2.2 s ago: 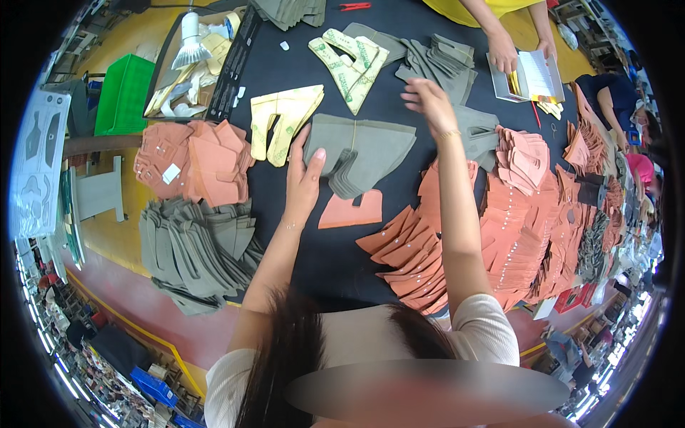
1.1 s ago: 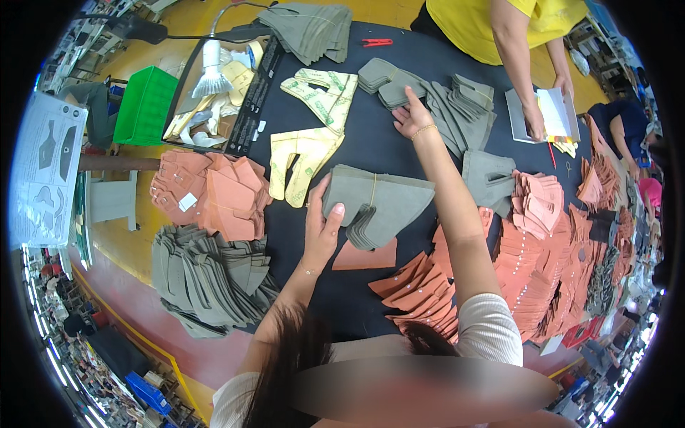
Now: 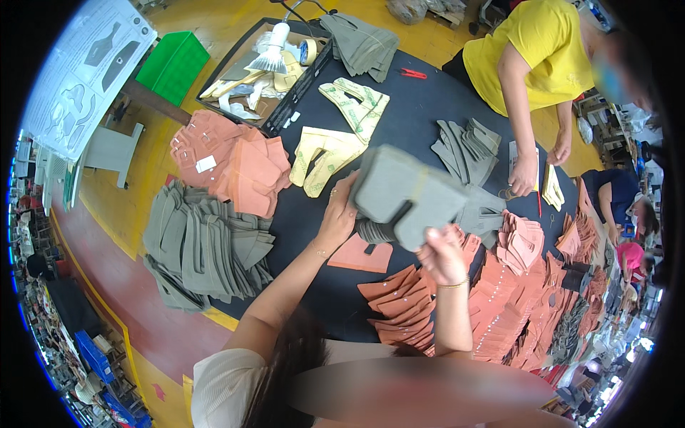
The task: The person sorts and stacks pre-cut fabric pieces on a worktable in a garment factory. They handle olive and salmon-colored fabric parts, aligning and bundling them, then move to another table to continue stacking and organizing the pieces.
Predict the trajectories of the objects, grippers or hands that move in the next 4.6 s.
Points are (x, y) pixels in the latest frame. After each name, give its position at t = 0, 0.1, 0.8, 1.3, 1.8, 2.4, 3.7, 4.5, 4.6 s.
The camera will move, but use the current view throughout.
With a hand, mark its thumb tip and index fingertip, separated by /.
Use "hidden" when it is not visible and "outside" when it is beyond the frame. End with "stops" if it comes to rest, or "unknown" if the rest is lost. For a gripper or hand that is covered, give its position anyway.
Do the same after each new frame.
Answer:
thick banded stack of olive fabric pieces: (372, 229) (372, 230) (365, 227) (360, 221) (351, 192) (351, 192) (351, 192) (363, 234) (364, 234)
banded bundle of olive fabric pieces: (409, 195) (399, 197) (401, 203) (374, 185) (384, 189) (377, 184) (392, 189) (391, 207) (389, 207)
left hand: (360, 199)/(357, 174) (359, 199)/(358, 175) (348, 194)/(364, 174) (346, 188)/(361, 173) (349, 89)/(350, 84) (369, 76)/(357, 49) (399, 128)/(397, 121) (348, 169)/(358, 172) (351, 170)/(361, 174)
right hand: (430, 229)/(426, 213) (416, 226)/(414, 218) (422, 239)/(421, 252) (373, 193)/(380, 157) (371, 193)/(379, 158) (375, 194)/(380, 160) (399, 193)/(411, 166) (451, 207)/(451, 201) (465, 202)/(466, 190)

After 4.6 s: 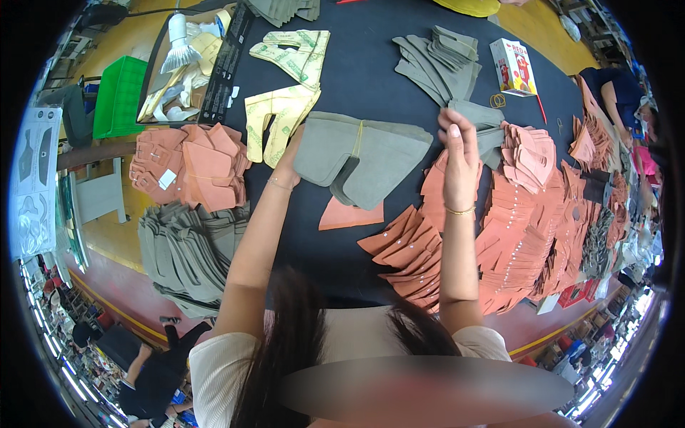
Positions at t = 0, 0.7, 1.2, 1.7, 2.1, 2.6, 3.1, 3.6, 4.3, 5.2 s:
thick banded stack of olive fabric pieces: (342, 190) (326, 127) (359, 162) (342, 139) (352, 158) (351, 158) (353, 158) (354, 158) (328, 178) (253, 389)
banded bundle of olive fabric pieces: (362, 153) (341, 169) (378, 269) (349, 198) (359, 224) (359, 222) (358, 214) (378, 213) (308, 324) outside
left hand: (308, 125)/(324, 124) (313, 127)/(325, 126) (312, 128)/(319, 126) (317, 136)/(319, 127) (311, 139)/(317, 129) (311, 144)/(316, 130) (300, 118)/(311, 127) (332, 144)/(326, 138) (309, 189)/(336, 189) (254, 378)/(256, 367)
right hand: (446, 127)/(445, 111) (355, 184)/(349, 132) (399, 278)/(364, 234) (365, 218)/(344, 175) (373, 250)/(357, 247) (368, 248)/(354, 244) (369, 240)/(353, 236) (402, 263)/(385, 229) (331, 339)/(287, 292) outside

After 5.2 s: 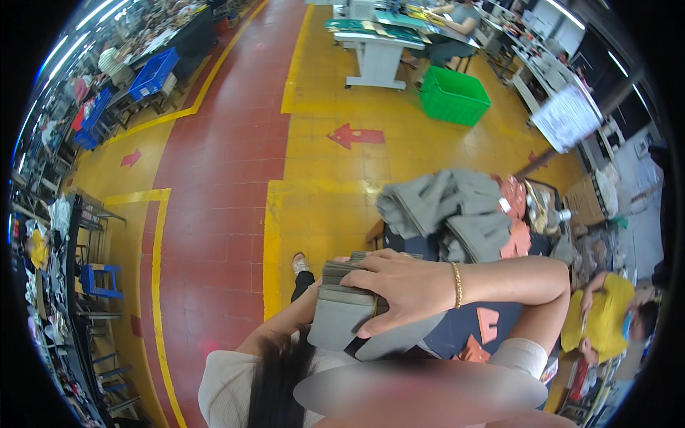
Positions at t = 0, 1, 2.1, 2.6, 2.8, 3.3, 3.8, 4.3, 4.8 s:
thick banded stack of olive fabric pieces: (340, 267) (222, 77) (251, 1) hidden hidden hidden outside outside hidden
banded bundle of olive fabric pieces: (364, 319) (221, 32) outside outside outside outside outside stops
left hand: (341, 265)/(361, 270) (229, 73)/(241, 72) outside unknown
right hand: (366, 330)/(347, 278) (225, 27)/(214, 37) outside outside outside outside outside outside outside

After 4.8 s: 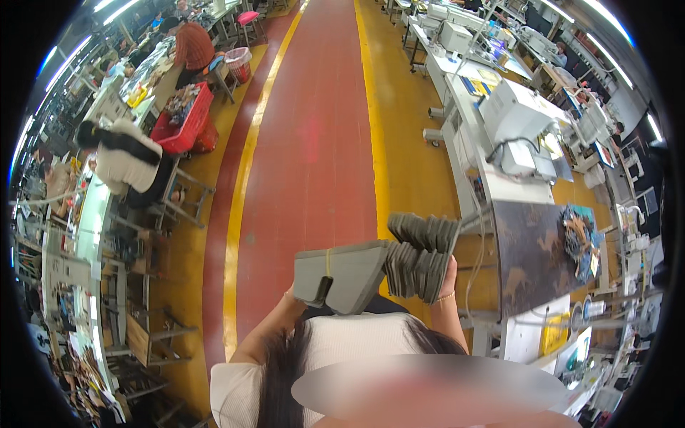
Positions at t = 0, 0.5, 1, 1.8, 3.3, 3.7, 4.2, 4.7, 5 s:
banded bundle of olive fabric pieces: (420, 257) (379, 97) (366, 30) (379, 3) (436, 9) (443, 14) (455, 26) stops
right hand: (452, 255)/(429, 242) (402, 85)/(387, 86) (380, 22)/(369, 25) outside/(384, 0) (441, 6)/(440, 7) (447, 10)/(447, 12) (459, 21)/(459, 27) stops

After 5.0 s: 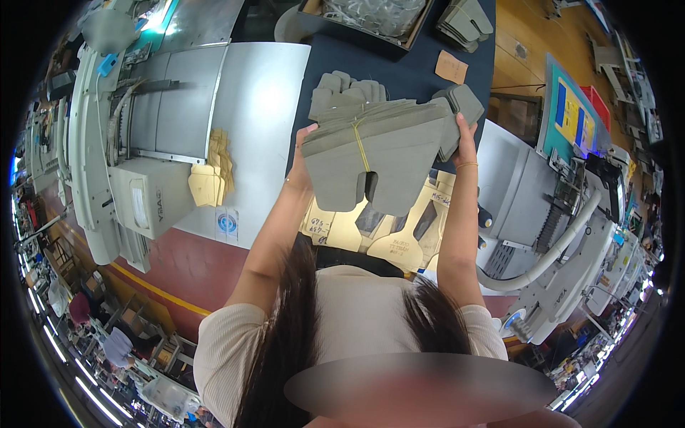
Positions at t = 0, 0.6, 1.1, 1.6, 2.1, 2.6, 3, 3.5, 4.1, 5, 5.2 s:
thick banded stack of olive fabric pieces: (372, 155) (372, 150) (429, 82) (507, 97) (504, 71) (486, 61) stops
banded bundle of olive fabric pieces: (458, 116) (458, 117) (434, 142) (434, 142) (434, 142) (434, 142) (434, 142) (442, 136) (435, 132) stops
olive fabric piece with buckle: (350, 98) (350, 98) (350, 98) (350, 98) (350, 98) (350, 98) (350, 98) (350, 98) (363, 117) (362, 117) (328, 81)
left hand: (307, 126)/(333, 127) (309, 126)/(336, 124) (362, 78)/(396, 76) (463, 89)/(474, 80) (464, 62)/(473, 56) (462, 42)/(461, 42) (442, 71)/(428, 62) (427, 126)/(415, 125) (349, 103)/(339, 90) (343, 113)/(338, 108) (304, 90)/(306, 82)
right hand: (459, 113)/(464, 113) (459, 117)/(465, 117) (498, 132)/(506, 122) (539, 123)/(535, 110) (528, 78)/(532, 83) (510, 75)/(508, 74) (505, 79)/(508, 87) (457, 123)/(456, 123) (446, 118)/(460, 119) stops

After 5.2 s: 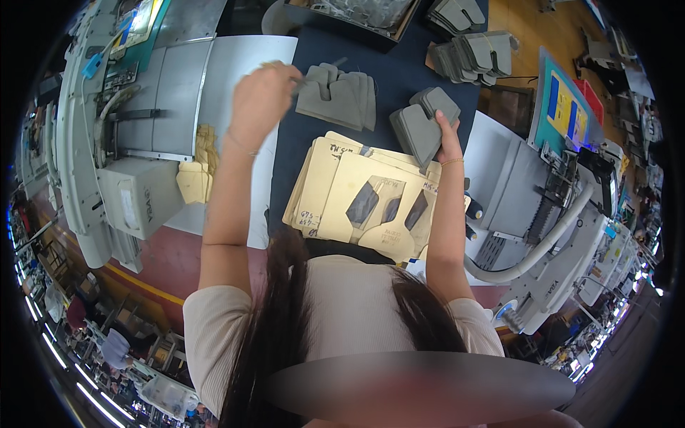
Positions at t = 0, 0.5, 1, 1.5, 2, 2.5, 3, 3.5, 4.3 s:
banded bundle of olive fabric pieces: (424, 125) (425, 126) (426, 126) (425, 126) (425, 125) (424, 125) (365, 113) hidden hidden
olive fabric piece with buckle: (312, 77) (264, 106) (333, 88) (325, 90) (331, 91) (328, 84) (249, 98) (236, 126) (171, 264)
small pile of olive pieces with buckles: (339, 100) (339, 100) (339, 100) (339, 100) (337, 99) (325, 84) (265, 127) (287, 153) (278, 205)
left hand: (290, 84)/(293, 76) (247, 69)/(252, 52) (318, 89)/(303, 47) (353, 123)/(337, 88) (368, 115)/(360, 81) (323, 107)/(310, 61) (234, 135)/(231, 99) (238, 135)/(251, 98) (231, 162)/(249, 121)
right hand: (438, 111)/(447, 112) (438, 110)/(449, 111) (439, 110)/(447, 111) (440, 111)/(448, 111) (439, 111)/(446, 111) (437, 110)/(444, 108) (344, 109)/(336, 88) (386, 78)/(352, 68) (335, 166)/(371, 78)

